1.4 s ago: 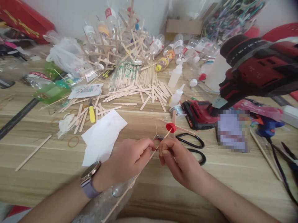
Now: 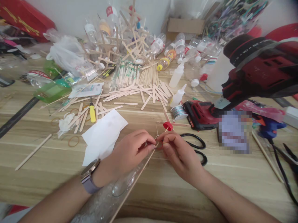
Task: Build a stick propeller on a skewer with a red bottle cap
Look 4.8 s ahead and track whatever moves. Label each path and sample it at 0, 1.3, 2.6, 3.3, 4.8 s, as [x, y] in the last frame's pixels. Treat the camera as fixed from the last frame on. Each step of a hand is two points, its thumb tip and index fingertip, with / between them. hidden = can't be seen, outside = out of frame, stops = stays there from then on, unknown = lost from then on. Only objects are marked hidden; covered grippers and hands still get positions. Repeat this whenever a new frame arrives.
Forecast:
wooden skewer with red cap and stick propeller: [157, 145] [159, 157] [157, 157] [156, 156] [160, 154]
thin beige string: [157, 134] [157, 138] [155, 140] [157, 138] [157, 142]
left hand: [153, 145]/[154, 148] [158, 154]/[152, 157] [153, 154]/[153, 156] [152, 148]/[152, 153] [155, 151]/[158, 155]
right hand: [164, 143]/[165, 150] [160, 148]/[161, 156] [161, 150]/[159, 152] [159, 148]/[157, 151] [168, 149]/[171, 153]

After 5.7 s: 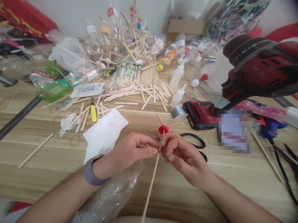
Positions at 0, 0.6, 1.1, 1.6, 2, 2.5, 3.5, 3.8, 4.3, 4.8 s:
wooden skewer with red cap and stick propeller: [159, 154] [156, 154] [157, 155] [162, 155] [163, 156] [160, 154] [161, 147] [163, 149] [159, 149] [158, 149]
thin beige string: [158, 144] [156, 143] [156, 143] [155, 141] [155, 142] [158, 145] [159, 148] [161, 149] [158, 151] [156, 150]
left hand: [158, 152]/[161, 155] [157, 154]/[152, 156] [157, 153]/[154, 157] [160, 153]/[163, 160] [161, 155]/[160, 160] [165, 152]/[155, 156] [164, 146]/[164, 148] [165, 148]/[164, 151] [163, 148]/[159, 151] [159, 148]/[155, 152]
right hand: [167, 154]/[169, 159] [164, 157]/[166, 162] [164, 155]/[168, 161] [166, 149]/[169, 152] [169, 152]/[171, 154] [164, 155]/[165, 160] [157, 150]/[160, 152] [155, 152]/[158, 155] [154, 154]/[158, 156] [163, 144]/[160, 145]

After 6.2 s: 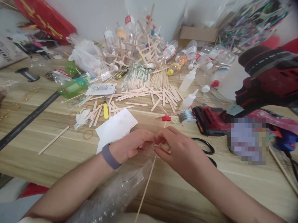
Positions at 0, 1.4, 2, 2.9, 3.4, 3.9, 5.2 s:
wooden skewer with red cap and stick propeller: [156, 152] [161, 146] [164, 141] stops
thin beige string: [153, 147] [152, 150] [159, 138] [163, 139] [162, 139] [161, 139] [149, 154]
left hand: [159, 141]/[155, 145] [165, 137]/[153, 141] [163, 136]/[158, 141] [164, 139]/[165, 145] [161, 139]/[161, 142] [158, 139]/[159, 146] [164, 136]/[163, 143]
right hand: [159, 145]/[159, 143] [163, 139]/[160, 141] [162, 135]/[163, 140] [165, 137]/[164, 140] [164, 135]/[164, 139] stops

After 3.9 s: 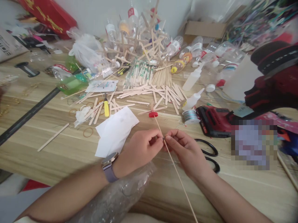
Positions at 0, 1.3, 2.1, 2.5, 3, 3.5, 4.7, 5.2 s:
thin beige string: [163, 140] [150, 155] [150, 153] [149, 153] [149, 154] [149, 154] [162, 141] [163, 145]
left hand: [160, 140]/[161, 146] [167, 137]/[166, 144] [168, 138]/[167, 139] [164, 138]/[164, 141] [163, 137]/[161, 141] [163, 135]/[159, 141] [164, 133]/[161, 145] [166, 139]/[161, 143]
right hand: [164, 135]/[166, 139] [165, 135]/[166, 141] [165, 137]/[166, 145] [164, 137]/[166, 145] [162, 137]/[163, 139] [162, 140]/[163, 140] [164, 136]/[167, 143] [164, 143]/[165, 147]

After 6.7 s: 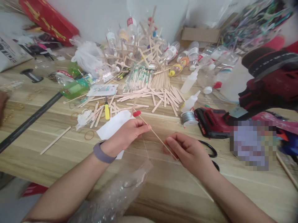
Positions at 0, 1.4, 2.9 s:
wooden skewer with red cap and stick propeller: [159, 139] [164, 135] [161, 137]
left hand: [153, 127]/[148, 133] [151, 122]/[151, 128] [153, 125]/[152, 128]
right hand: [166, 138]/[169, 151] [171, 135]/[166, 150] [166, 146]/[166, 156]

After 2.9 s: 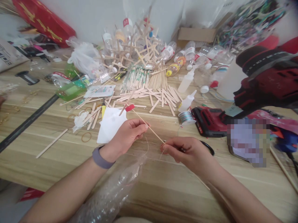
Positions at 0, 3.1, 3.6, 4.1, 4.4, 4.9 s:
wooden skewer with red cap and stick propeller: [158, 138] [160, 145] [161, 146] [160, 142] stops
small white glue bottle with yellow label: [186, 102] [186, 102] [186, 102] [186, 102] [188, 101] [203, 97]
thin beige string: [147, 144] [152, 151] [153, 151] hidden hidden hidden
left hand: [150, 126]/[149, 129] [153, 135]/[154, 136] [153, 134]/[154, 136] stops

